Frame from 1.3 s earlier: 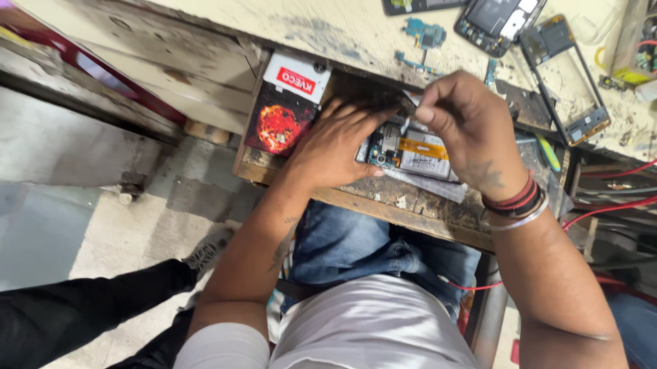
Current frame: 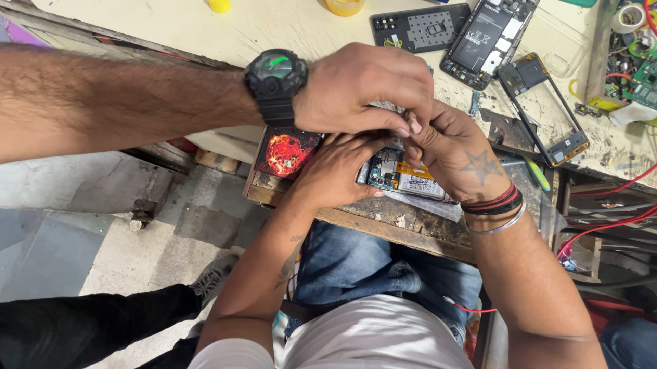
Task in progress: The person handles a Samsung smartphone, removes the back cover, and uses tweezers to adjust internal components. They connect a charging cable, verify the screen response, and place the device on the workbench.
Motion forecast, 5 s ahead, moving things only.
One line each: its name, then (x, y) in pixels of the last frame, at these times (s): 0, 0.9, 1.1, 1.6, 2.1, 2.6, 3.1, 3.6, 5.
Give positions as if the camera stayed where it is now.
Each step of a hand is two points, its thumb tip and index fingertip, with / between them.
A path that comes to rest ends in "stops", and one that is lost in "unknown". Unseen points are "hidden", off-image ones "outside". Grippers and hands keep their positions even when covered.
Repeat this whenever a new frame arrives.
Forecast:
chair with dark armrests: (495, 333) (495, 333) (495, 333) (497, 316) (492, 327) (489, 340) (493, 344) (498, 321) outside
left hand: (381, 198)/(390, 137) (389, 183)/(396, 163) (371, 208)/(379, 197) (273, 263)/(253, 234) (272, 259)/(247, 236) (269, 274)/(239, 255) (265, 279)/(234, 259) (271, 262)/(248, 240) (319, 205)/(325, 197)
right hand: (417, 124)/(412, 126) (507, 269)/(497, 263) (532, 299)/(521, 303) (492, 319)/(494, 321) (490, 331)/(492, 340) (488, 338)/(495, 349) (488, 345)/(494, 352) (495, 328)/(497, 336) (439, 253)/(440, 240)

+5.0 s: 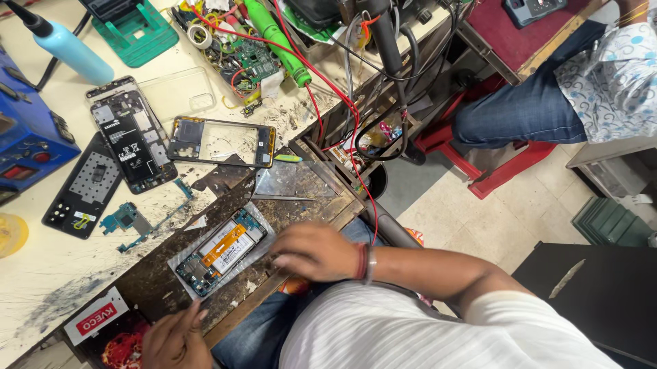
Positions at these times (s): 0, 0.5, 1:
left hand: (201, 316)/(198, 306) (221, 310)/(217, 303) (228, 298)/(221, 288)
right hand: (282, 263)/(277, 252) (227, 309)/(224, 299) (227, 299)/(229, 288)

